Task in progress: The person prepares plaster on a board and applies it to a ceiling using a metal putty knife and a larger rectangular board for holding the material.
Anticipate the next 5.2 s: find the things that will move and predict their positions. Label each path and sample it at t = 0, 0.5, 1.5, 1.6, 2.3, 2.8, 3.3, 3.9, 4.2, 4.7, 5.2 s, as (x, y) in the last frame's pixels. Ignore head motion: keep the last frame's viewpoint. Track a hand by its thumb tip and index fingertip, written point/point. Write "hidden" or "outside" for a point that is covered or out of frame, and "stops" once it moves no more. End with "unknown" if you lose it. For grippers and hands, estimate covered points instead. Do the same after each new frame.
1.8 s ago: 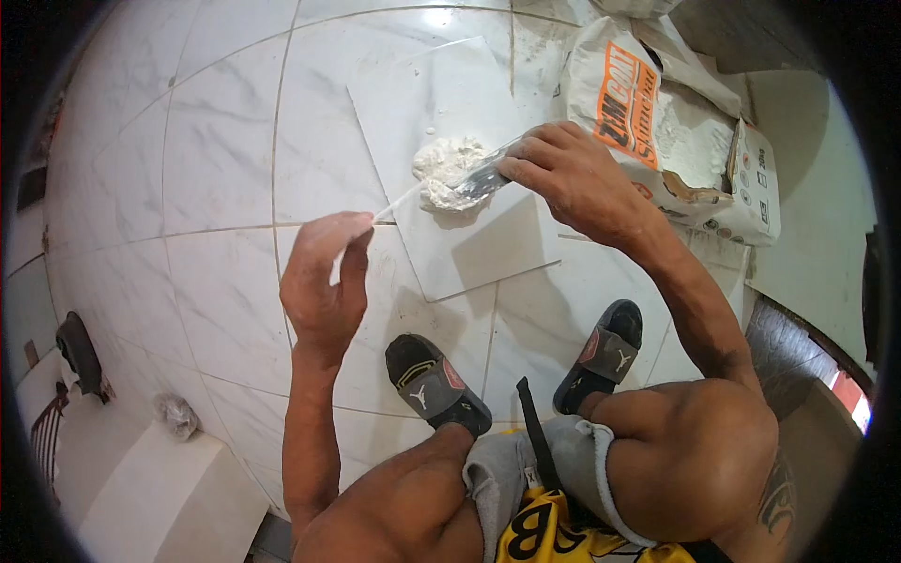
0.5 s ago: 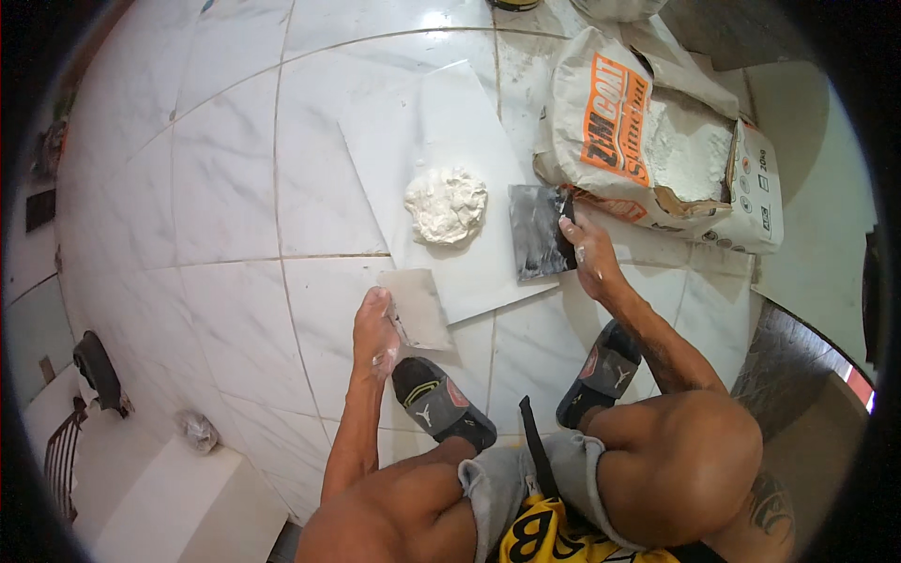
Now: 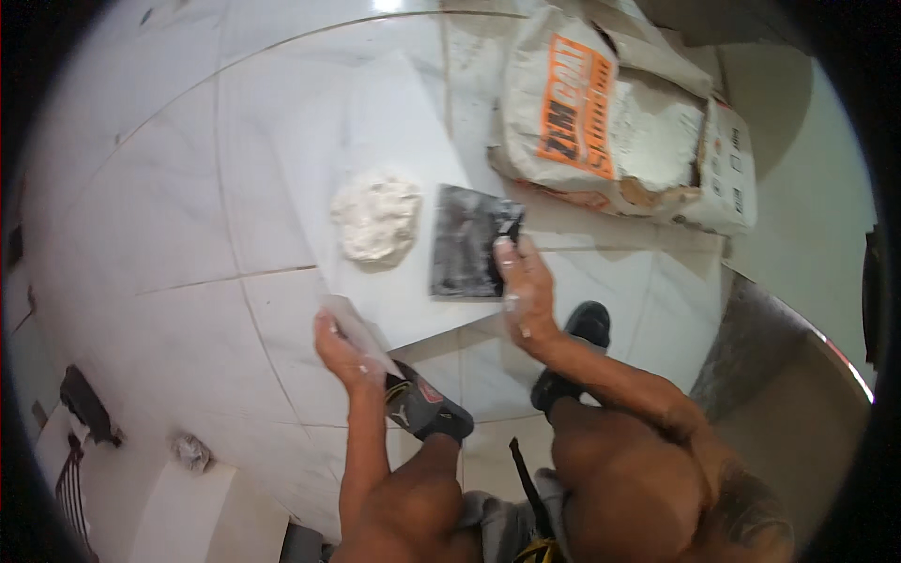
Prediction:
white tile board with plaster: (380, 204) (293, 222) (549, 354) (543, 368) (449, 392) (420, 437) (403, 417) (388, 438) (393, 394) (407, 389) (404, 411)
metal putty knife with black grip: (474, 242) (374, 242) (590, 423) (583, 432) (514, 418) (484, 453) (469, 426) (448, 446) (455, 408) (469, 405) (465, 424)
white rectangular scraper: (360, 335) (298, 349) (495, 428) (489, 441) (442, 482) (432, 528) (422, 525) (411, 522) (408, 481) (419, 477) (419, 496)
left hand: (320, 315)/(330, 302) (271, 340)/(281, 326) (471, 402)/(480, 405) (468, 410)/(477, 414) (410, 463)/(422, 462) (399, 505)/(408, 502) unknown
right hand: (504, 242)/(490, 242) (406, 240)/(403, 235) (603, 444)/(617, 430) (604, 443)/(597, 432) (533, 416)/(530, 416) (504, 440)/(505, 450) (489, 418)/(484, 424) (466, 436)/(465, 437) (473, 401)/(471, 402) (486, 393)/(485, 394) (482, 414)/(483, 413)

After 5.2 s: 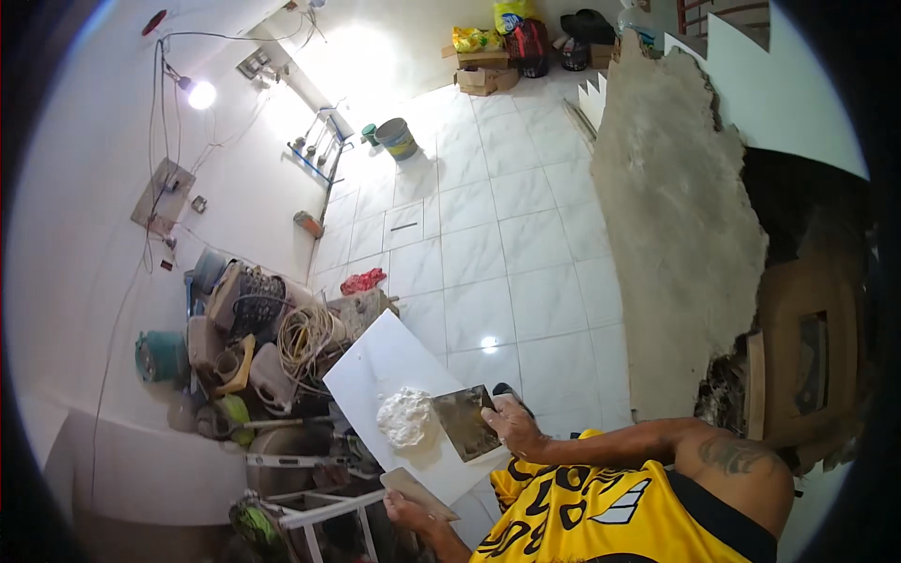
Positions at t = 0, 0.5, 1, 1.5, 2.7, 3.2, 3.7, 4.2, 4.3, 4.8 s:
white tile board with plaster: (405, 408) (433, 383) (428, 406) (437, 346) (410, 176) (438, 188) (459, 197) stops
metal putty knife with black grip: (467, 422) (495, 408) (483, 426) (492, 364) (434, 189) (460, 211) (482, 215) (482, 214) (487, 217) (480, 221)
white rectangular scraper: (420, 494) (427, 469) (431, 488) (438, 427) (398, 217) (424, 220) (447, 227) (445, 227) (444, 229) (445, 240)
left hand: (389, 491)/(394, 483) (401, 463)/(409, 454) (404, 481)/(410, 472) (414, 425)/(421, 420) (387, 210)/(393, 215) (417, 214)/(420, 219) (441, 221)/(444, 226) (437, 225)/(439, 229) (434, 227)/(436, 231) (433, 238)/(435, 242)
right hand: (484, 412)/(485, 412) (512, 401)/(512, 402) (500, 414)/(501, 418) (507, 359)/(508, 364) (440, 184)/(441, 189) (466, 207)/(465, 212) (487, 209)/(486, 215) stops

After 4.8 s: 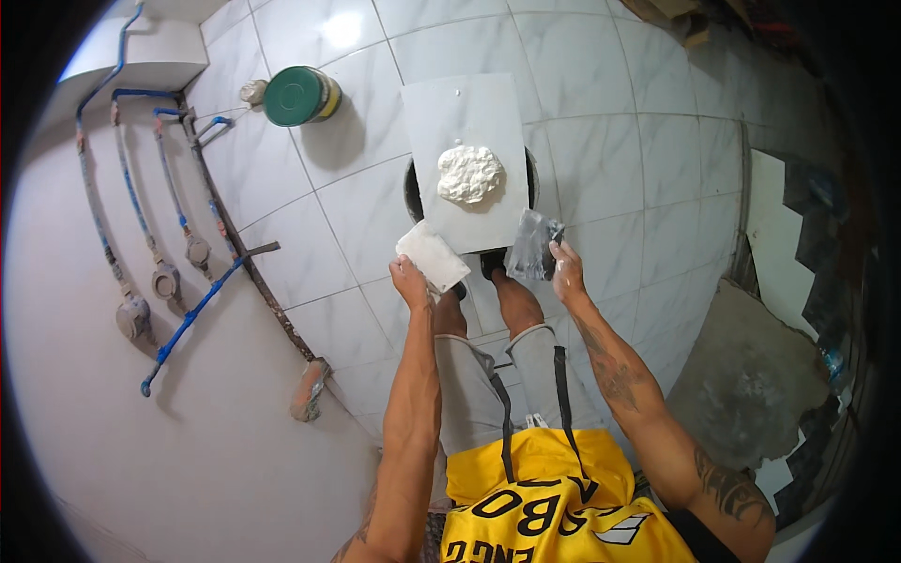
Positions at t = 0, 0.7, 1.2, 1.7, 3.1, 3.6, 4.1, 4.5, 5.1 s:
white tile board with plaster: (467, 165) (467, 165) (467, 165) (467, 165) (467, 165) (467, 165) (417, 226) (494, 156) (540, 89)
metal putty knife with black grip: (534, 246) (499, 292) (512, 320) (427, 135) (332, 358) (329, 298) (345, 282) (430, 234) (525, 185)
white rectangular scraper: (432, 256) (327, 367) (176, 363) (104, 283) outside (473, 153) (461, 196) (524, 130) (568, 57)
gray bucket with yellow label: (470, 194) (470, 194) (470, 194) (470, 194) (470, 194) (470, 194) (427, 242) (496, 177) (551, 122)
left hand: (400, 256)/(406, 259) (281, 360)/(299, 359) (148, 363)/(158, 348) (75, 280)/(89, 267) outside (526, 171)/(498, 165) (493, 213)/(472, 205) (560, 140)/(536, 137) (599, 48)/(582, 53)
right hand: (554, 240)/(547, 247) (527, 278)/(498, 273) (546, 310)/(519, 305) (464, 137)/(431, 130) (314, 355)/(315, 355) (325, 312)/(336, 285) (345, 298)/(357, 284) (434, 251)/(441, 231) (540, 201)/(542, 187)

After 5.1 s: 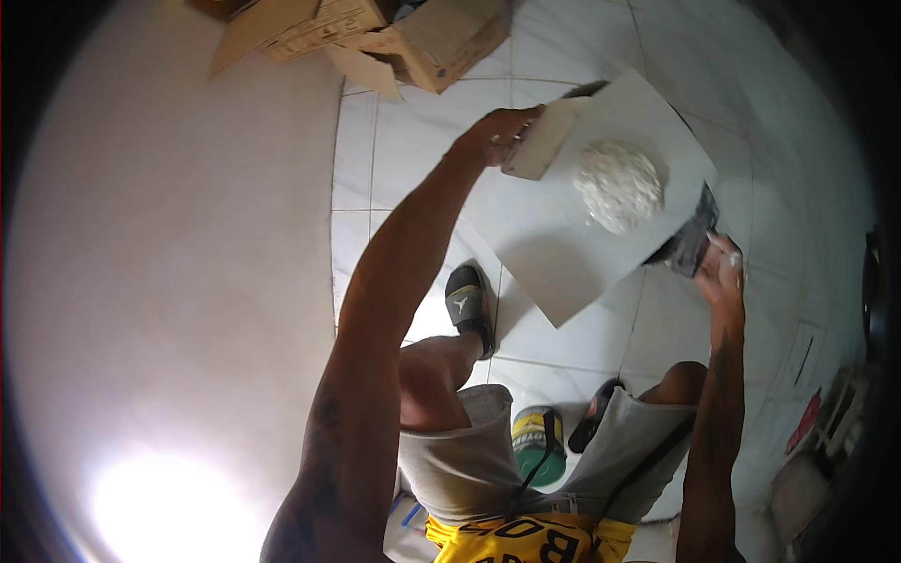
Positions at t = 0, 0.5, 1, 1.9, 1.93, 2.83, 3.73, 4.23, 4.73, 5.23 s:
white tile board with plaster: (598, 197) (622, 278) stops
metal putty knife with black grip: (687, 236) (690, 243) (688, 217) (687, 219) (684, 219) (686, 272) (533, 127) (392, 212) (356, 266) (340, 260)
white rectangular scraper: (543, 138) (464, 137) (488, 193) (577, 194) (572, 193) (400, 252) (255, 309) (256, 393) (286, 391) (277, 434)
gray bucket with yellow label: (619, 176) (493, 441) stops
left hand: (532, 102)/(536, 119) (458, 100)/(470, 112) (460, 176)/(473, 186) (510, 181)/(531, 190) (511, 180)/(533, 190) (322, 233)/(355, 224) (234, 322)/(234, 300) (231, 399)/(229, 380) (267, 396)/(266, 379) (264, 443)/(260, 429)
right hand: (707, 227)/(692, 216) (705, 246)/(686, 235) (709, 230)/(696, 211) (695, 222)/(670, 202) (696, 223)/(670, 202) (697, 271)/(677, 262) (591, 146)/(561, 103) (403, 216)/(398, 196) (352, 279)/(358, 234) (342, 262)/(335, 229)

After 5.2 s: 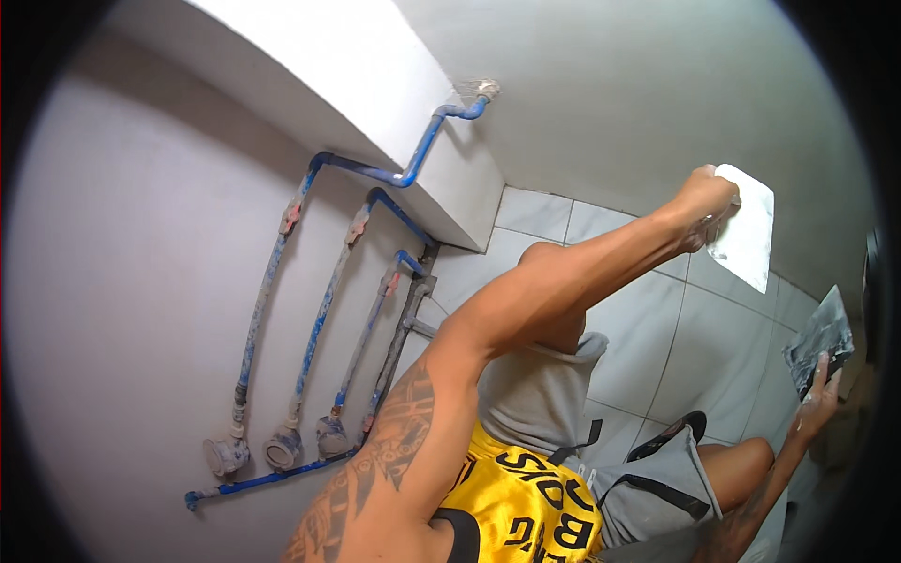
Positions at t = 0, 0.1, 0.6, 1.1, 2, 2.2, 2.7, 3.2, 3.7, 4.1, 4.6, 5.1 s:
metal putty knife with black grip: (819, 342) (817, 345) (806, 332) (806, 334) outside outside outside outside outside (754, 561) hidden (805, 511)
white rectangular scraper: (745, 227) (744, 219) (691, 204) (706, 232) (709, 251) (710, 251) (727, 265) (728, 262) (739, 276) (790, 314) (794, 494) (813, 462)
left hand: (734, 197)/(734, 187) (735, 192)/(734, 181) (688, 177)/(687, 177) (710, 207)/(705, 202) (725, 227)/(722, 228) (730, 225)/(722, 226) (747, 239)/(743, 244) (747, 235)/(742, 243) (759, 249)/(754, 256) (805, 280)/(800, 288) (815, 463)/(813, 470) (836, 423)/(833, 438)
right hand: (826, 360)/(833, 348) (822, 362)/(831, 352) (807, 346)/(809, 339) (806, 356)/(809, 349) outside outside outside outside outside outside unknown

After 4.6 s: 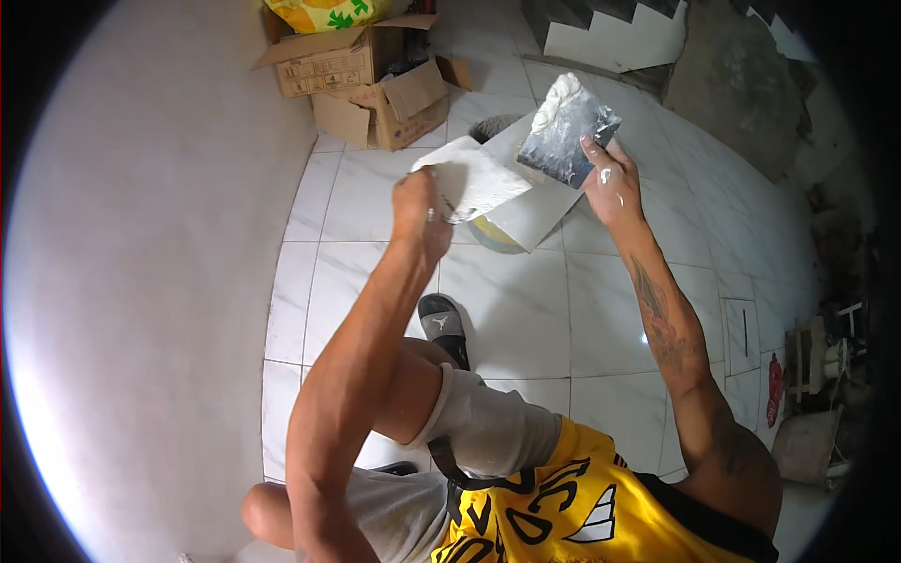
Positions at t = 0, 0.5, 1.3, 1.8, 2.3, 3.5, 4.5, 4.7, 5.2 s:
metal putty knife with black grip: (569, 132) (457, 172) (428, 121) (320, 263) (305, 357) (139, 301) (214, 452) (200, 450) (112, 298)
white rectangular scraper: (472, 179) (404, 190) (274, 236) (247, 227) (284, 428) (240, 447) (239, 493) (232, 485) (173, 414)
left hand: (431, 166)/(444, 162) (351, 178)/(374, 169) (208, 257)/(216, 240) (276, 333)/(214, 293) (321, 473)/(302, 466) (205, 481)/(211, 456) (203, 512)/(205, 482) (194, 495)/(195, 465) (145, 449)/(147, 423)
right hand: (585, 141)/(577, 135) (508, 192)/(464, 164) (455, 111)/(431, 107) (340, 225)/(308, 230) (295, 321)/(263, 341) (213, 306)/(156, 266) (233, 410)/(211, 468) (222, 421)/(207, 480) (143, 266)/(117, 273)

